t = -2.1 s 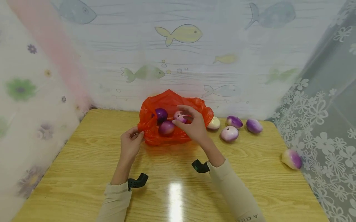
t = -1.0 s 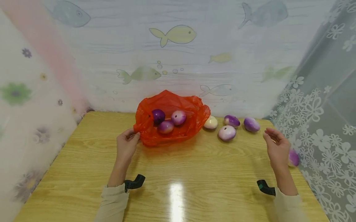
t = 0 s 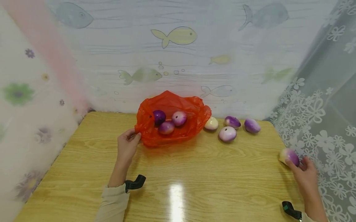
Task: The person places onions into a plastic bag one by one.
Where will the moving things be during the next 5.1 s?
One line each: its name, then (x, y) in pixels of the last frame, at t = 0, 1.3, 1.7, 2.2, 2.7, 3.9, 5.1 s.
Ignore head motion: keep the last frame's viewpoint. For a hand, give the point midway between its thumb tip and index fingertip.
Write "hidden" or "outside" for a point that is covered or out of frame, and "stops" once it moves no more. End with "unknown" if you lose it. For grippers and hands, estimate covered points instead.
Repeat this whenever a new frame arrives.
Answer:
purple and cream onion: (289, 157) (279, 155) (276, 154) (264, 152) (249, 149) (228, 140) (195, 121)
right hand: (296, 157) (280, 153) (274, 152) (261, 150) (247, 148) (226, 141) (193, 121)

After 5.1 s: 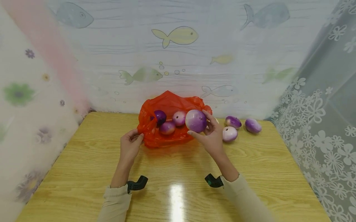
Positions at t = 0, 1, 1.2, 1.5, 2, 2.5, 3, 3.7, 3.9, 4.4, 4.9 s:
purple and cream onion: (196, 121) (167, 126) (163, 128) (159, 128) stops
right hand: (194, 121) (165, 125) (160, 126) (156, 127) (158, 127) (157, 128) (158, 128) (162, 128) (163, 127) (180, 120) (209, 114)

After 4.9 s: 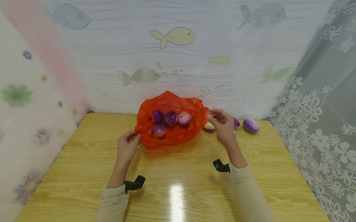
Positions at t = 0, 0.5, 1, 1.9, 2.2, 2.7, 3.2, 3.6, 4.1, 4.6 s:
pale lilac onion: (226, 134) (226, 134) (226, 134) (227, 133) (225, 134) (224, 134) (224, 135) (224, 134) (229, 129) (232, 126)
right hand: (207, 114) (224, 119) (229, 124) (226, 130) (223, 130) (222, 132) (221, 132) (222, 132) (226, 127) (231, 124)

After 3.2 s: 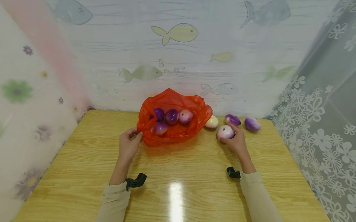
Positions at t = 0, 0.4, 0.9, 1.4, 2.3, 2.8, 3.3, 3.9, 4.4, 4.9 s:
pale lilac onion: (225, 133) (225, 133) (230, 127) (234, 125) (227, 123) (208, 127) (194, 126) (181, 123) (177, 129) (170, 125)
right hand: (222, 131) (223, 130) (227, 125) (232, 123) (225, 123) (207, 128) (193, 125) (177, 121) (173, 129) (168, 123)

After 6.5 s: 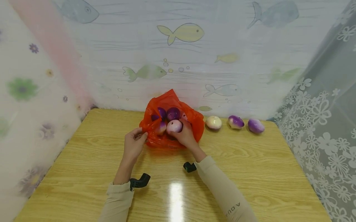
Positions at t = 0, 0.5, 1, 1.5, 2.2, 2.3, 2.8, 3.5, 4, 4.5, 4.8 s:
right hand: (172, 126) (176, 126) (178, 132) (185, 127) (213, 122) (215, 122) (219, 125) (216, 121) (214, 120) stops

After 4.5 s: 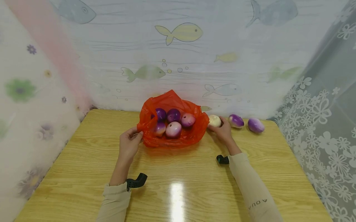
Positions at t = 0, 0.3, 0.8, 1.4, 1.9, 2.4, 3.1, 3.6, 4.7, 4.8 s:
white onion: (215, 121) (215, 121) (216, 118) (216, 113) (205, 116) (184, 124) (174, 126) (164, 136) stops
right hand: (211, 121) (212, 121) (214, 118) (214, 113) (203, 116) (182, 124) (173, 125) (162, 134) (159, 134) (158, 136)

